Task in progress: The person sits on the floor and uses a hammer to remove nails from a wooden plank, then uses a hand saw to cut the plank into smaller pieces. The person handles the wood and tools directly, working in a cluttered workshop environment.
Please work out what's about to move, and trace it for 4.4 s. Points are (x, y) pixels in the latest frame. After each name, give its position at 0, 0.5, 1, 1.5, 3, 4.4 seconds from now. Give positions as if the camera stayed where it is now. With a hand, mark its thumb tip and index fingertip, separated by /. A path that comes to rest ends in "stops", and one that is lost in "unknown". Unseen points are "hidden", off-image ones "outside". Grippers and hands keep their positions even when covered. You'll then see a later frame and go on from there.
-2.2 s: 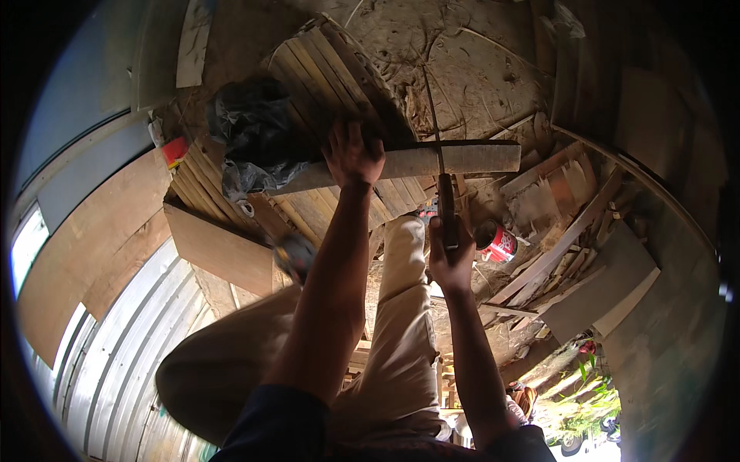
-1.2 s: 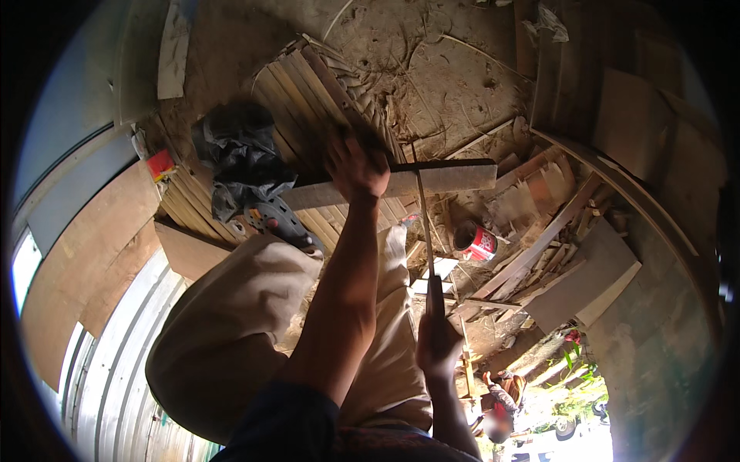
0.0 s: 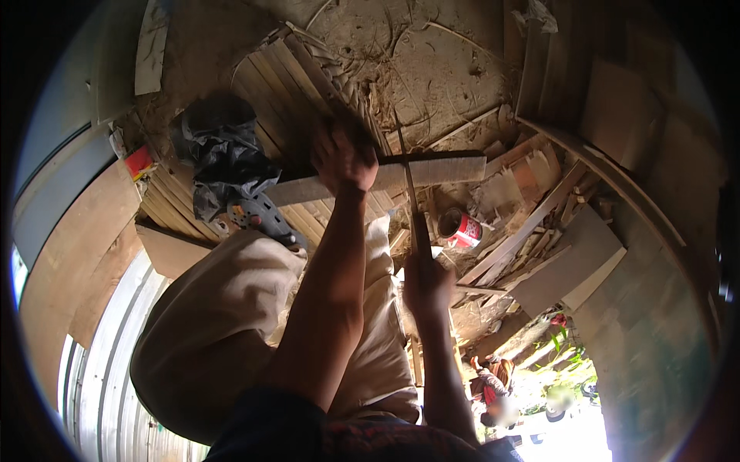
hand saw: (415, 210) (421, 251) (423, 265) (428, 281) (412, 206) (398, 196)
left hand: (366, 146)/(333, 122) (364, 148)/(331, 122) (365, 147)/(332, 124) (364, 148)/(333, 126) (362, 144)/(333, 123) (346, 136)/(323, 121)
right hand: (404, 256)/(410, 261) (416, 303)/(414, 295) (419, 312)/(423, 286) (423, 320)/(429, 285) (407, 262)/(408, 276) (389, 255)/(396, 218)

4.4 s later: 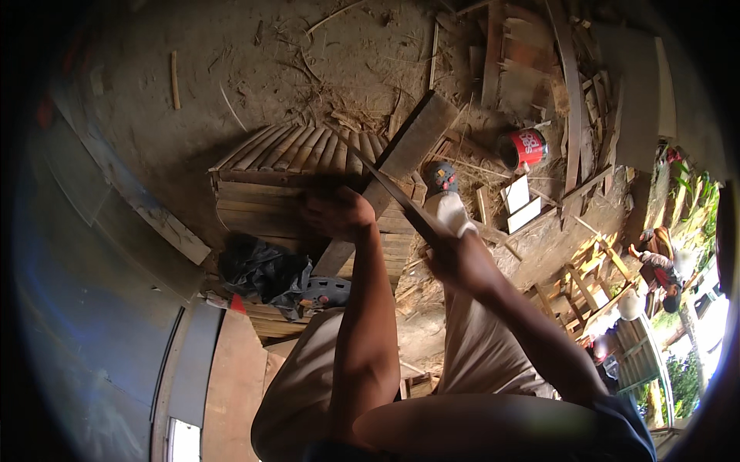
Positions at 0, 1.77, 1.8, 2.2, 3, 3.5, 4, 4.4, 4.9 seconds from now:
hand saw: (402, 201) (423, 184) (440, 180) (498, 202) (477, 225) (459, 235) (451, 231) (454, 216) (446, 213)
long wooden plank: (383, 185) (379, 189) (381, 189) (375, 188) (381, 204) (379, 201) (383, 204) (382, 195) (377, 189)
left hand: (335, 185)/(308, 192) (339, 187)/(314, 193) (339, 187)/(316, 193) (389, 178)/(350, 169) (411, 197)/(370, 186) (398, 194)/(372, 187) (377, 192)/(372, 189) (401, 186)/(372, 176) (405, 185)/(363, 169)
right hand: (435, 257)/(419, 218) (452, 266)/(454, 262) (476, 273)/(479, 270) (525, 281)/(526, 280) (515, 298)/(517, 290) (497, 296)/(503, 297) (491, 286)/(497, 288) (488, 267)/(495, 268) (480, 260)/(489, 261)

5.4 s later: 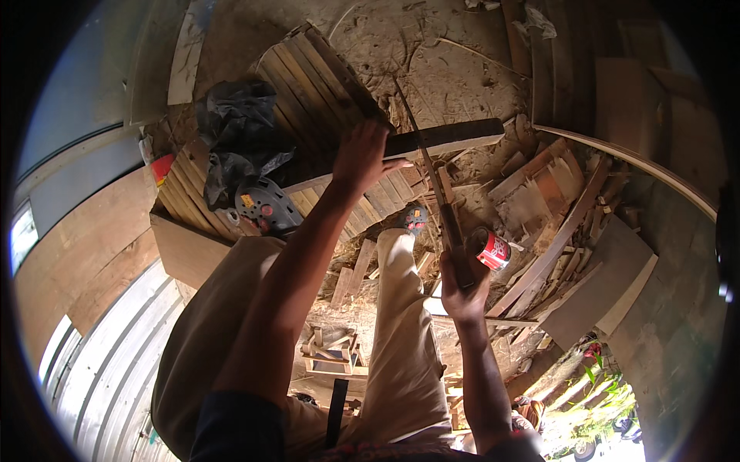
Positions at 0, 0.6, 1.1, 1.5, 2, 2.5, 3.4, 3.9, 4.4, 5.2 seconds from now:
hand saw: (441, 194) (428, 174) (444, 215) (445, 240) (439, 183) (429, 150) (424, 165) (415, 117) (416, 124) (417, 128)
left hand: (406, 164)/(386, 129) (375, 117)/(356, 109) (376, 123)/(360, 96) (377, 128)/(363, 105) (381, 130)/(365, 104) (382, 132)/(369, 108) (373, 125)/(365, 105) (372, 126)/(364, 104) (372, 135)/(363, 112) (373, 128)/(364, 108)
right hand: (447, 258)/(447, 267) (433, 235)/(435, 243) (436, 248)/(439, 247) (442, 281)/(447, 265) (446, 217)/(446, 196) (436, 199)/(443, 199) (423, 208)/(430, 201) (417, 157)/(421, 174) (419, 165)/(421, 164) (424, 185)/(421, 192)

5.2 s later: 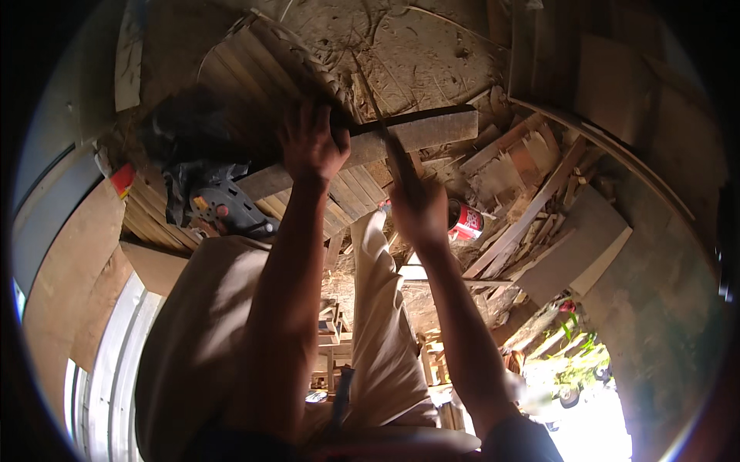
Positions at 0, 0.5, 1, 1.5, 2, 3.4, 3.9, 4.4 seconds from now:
hand saw: (387, 136) (382, 125) (379, 111) (484, 213) (440, 244) (408, 223) (392, 168) (393, 167)
long wooden plank: (356, 148) (359, 146) (357, 141) (356, 144) (337, 138) (347, 152) (353, 153) (353, 146)
left hand: (337, 127)/(325, 106) (335, 127)/(325, 106) (330, 128)/(321, 108) (360, 141)/(343, 109) (355, 152)/(342, 113) (382, 161)/(337, 128) (382, 163)/(340, 130) (376, 155)/(339, 124)
right hand: (397, 202)/(394, 208) (386, 175)/(386, 184) (377, 159)/(379, 166) (468, 278)/(467, 277) (427, 305)/(431, 310) (422, 288)/(422, 299) (410, 231)/(407, 239) (402, 224)/(412, 243)

